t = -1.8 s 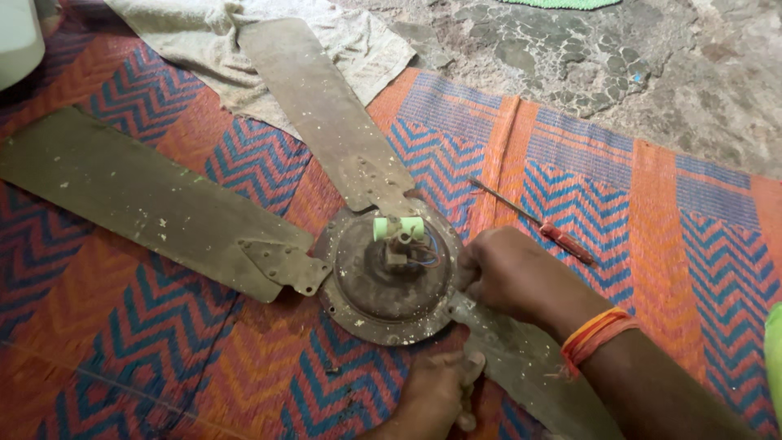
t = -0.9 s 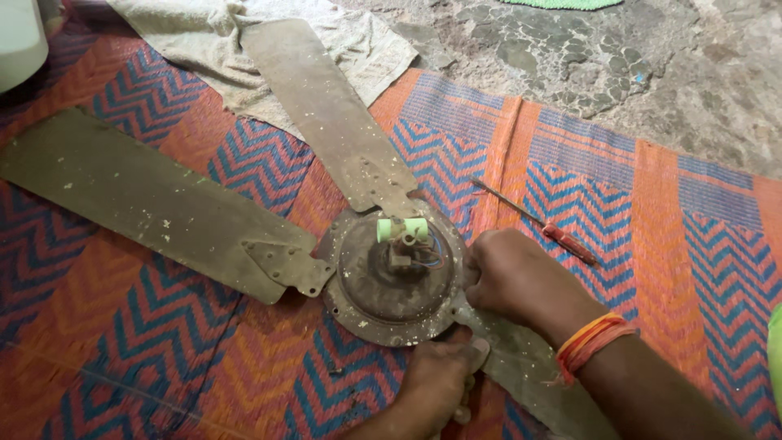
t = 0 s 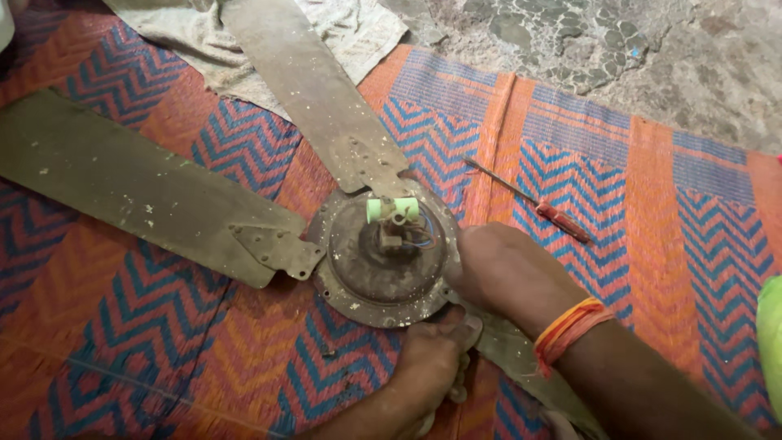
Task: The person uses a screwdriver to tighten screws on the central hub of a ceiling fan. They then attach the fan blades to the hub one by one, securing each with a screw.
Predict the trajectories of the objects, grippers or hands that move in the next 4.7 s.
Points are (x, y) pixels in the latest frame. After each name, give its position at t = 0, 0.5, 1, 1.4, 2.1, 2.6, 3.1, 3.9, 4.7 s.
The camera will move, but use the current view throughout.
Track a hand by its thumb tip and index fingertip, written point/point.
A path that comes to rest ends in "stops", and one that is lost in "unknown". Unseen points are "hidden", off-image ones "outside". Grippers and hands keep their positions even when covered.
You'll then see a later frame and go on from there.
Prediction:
dusty olive-brown fan blade: (538, 369) (541, 371) (540, 369) (538, 368) (536, 369) (537, 370) (538, 364) (547, 359) (547, 355)
left hand: (475, 320)/(468, 351) (476, 320)/(468, 350) (475, 318)/(465, 347) (474, 318)/(466, 346) (474, 318)/(465, 349) (476, 318)/(466, 347) (455, 368)/(464, 365) (458, 280)/(457, 307) (439, 257)/(447, 280)
right hand: (457, 268)/(467, 261) (467, 267)/(482, 268) (459, 274)/(475, 261) (451, 262)/(469, 262) (471, 265)/(474, 255) (456, 258)/(473, 255) (461, 261)/(480, 261) (454, 261)/(475, 255) (453, 285)/(454, 268)

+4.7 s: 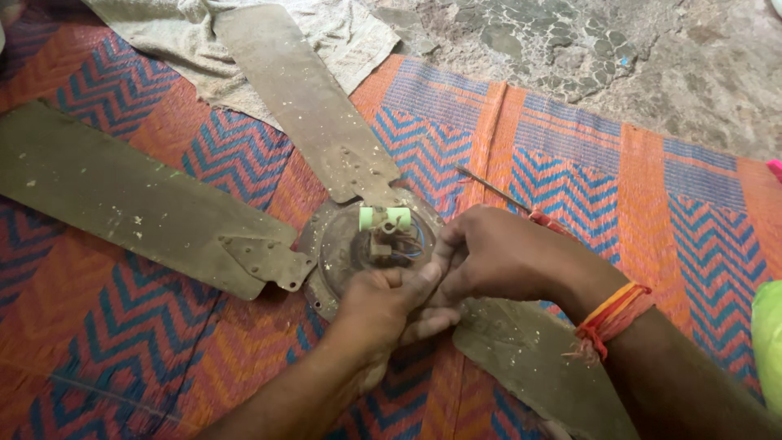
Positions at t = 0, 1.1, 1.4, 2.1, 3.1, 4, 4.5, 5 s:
left hand: (430, 268)/(438, 290) (426, 276)/(439, 281) (425, 274)/(435, 278) (429, 275)/(443, 282) (436, 291)/(431, 287) (444, 290)/(442, 278) (449, 310)/(446, 299) (439, 314)/(441, 300)
right hand: (443, 296)/(444, 279) (441, 282)/(448, 272) (440, 287)/(452, 278) (443, 292)/(458, 278) (439, 301)/(458, 294) (454, 255)/(476, 271) (454, 286)/(465, 271) (459, 283)/(469, 269)

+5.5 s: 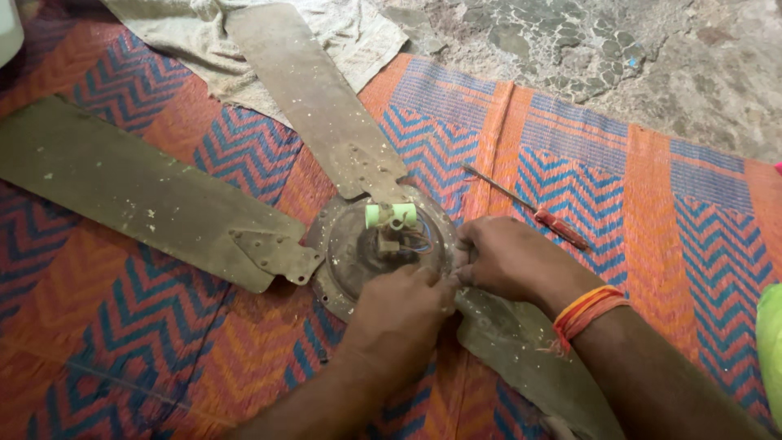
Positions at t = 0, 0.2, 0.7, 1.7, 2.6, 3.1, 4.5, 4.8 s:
left hand: (444, 313)/(454, 290) (443, 316)/(448, 296) (444, 315)/(446, 304) (452, 316)/(454, 301) (454, 320)/(462, 294) (444, 322)/(449, 304) (435, 323)/(445, 320) (442, 320)/(449, 310)
right hand: (463, 276)/(469, 264) (464, 270)/(468, 261) (463, 274)/(469, 262) (458, 282)/(470, 268) (462, 286)/(469, 284) (459, 285)/(475, 282) (457, 282)/(467, 268) (460, 274)/(464, 267)

